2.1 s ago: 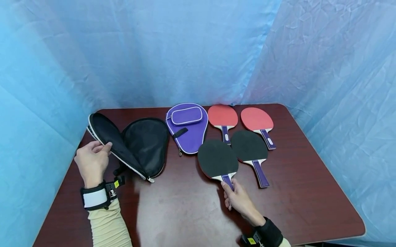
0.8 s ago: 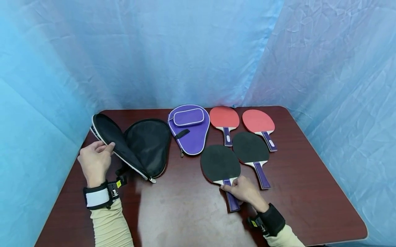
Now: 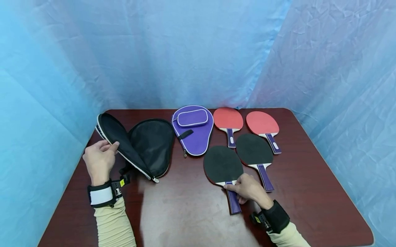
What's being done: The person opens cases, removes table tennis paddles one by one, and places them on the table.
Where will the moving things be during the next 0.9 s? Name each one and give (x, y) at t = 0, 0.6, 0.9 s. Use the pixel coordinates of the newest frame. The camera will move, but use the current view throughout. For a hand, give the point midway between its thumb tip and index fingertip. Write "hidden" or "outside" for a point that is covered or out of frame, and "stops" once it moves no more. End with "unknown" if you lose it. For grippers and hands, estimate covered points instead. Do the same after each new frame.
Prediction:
right hand: (232, 191) (221, 152) unknown

